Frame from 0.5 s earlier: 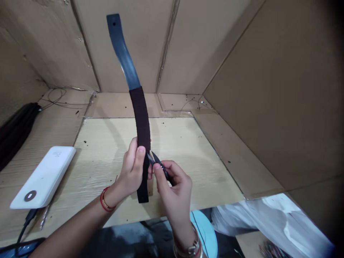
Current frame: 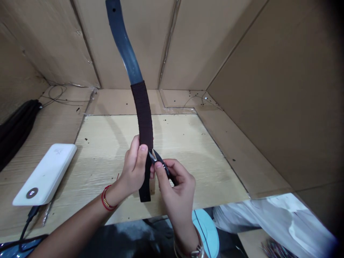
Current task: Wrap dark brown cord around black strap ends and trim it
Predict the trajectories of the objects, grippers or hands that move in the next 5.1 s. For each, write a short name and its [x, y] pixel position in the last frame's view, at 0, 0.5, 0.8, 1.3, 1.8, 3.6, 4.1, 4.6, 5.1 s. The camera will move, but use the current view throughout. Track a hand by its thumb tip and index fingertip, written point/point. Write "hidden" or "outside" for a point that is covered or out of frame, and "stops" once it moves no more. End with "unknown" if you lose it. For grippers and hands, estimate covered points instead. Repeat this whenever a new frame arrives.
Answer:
black strap wrapped with dark brown cord: [142, 106] [141, 105] [145, 110] [146, 112] hidden hidden [157, 120] [145, 119] [153, 117]
black thread snips: [162, 166] [164, 167] [165, 169] [166, 173] [167, 174] [166, 177] [170, 173] [166, 174] [166, 171]
right hand: [156, 161]/[154, 168] [155, 161]/[155, 170] [157, 161]/[157, 172] [158, 167]/[159, 173] [159, 167]/[161, 174] [159, 170]/[161, 175] [160, 163]/[162, 167] [159, 167]/[159, 172] [157, 167]/[159, 169]

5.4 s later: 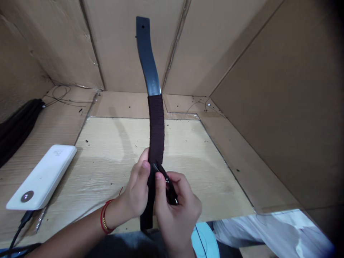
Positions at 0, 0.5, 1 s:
black strap wrapped with dark brown cord: [156, 125] [137, 123] outside
black thread snips: [167, 183] [176, 182] [196, 166]
left hand: [146, 156]/[159, 148] [141, 132]/[140, 140] [0, 138]/[7, 154]
right hand: [159, 174]/[161, 179] [169, 175]/[172, 182] [189, 162]/[192, 171]

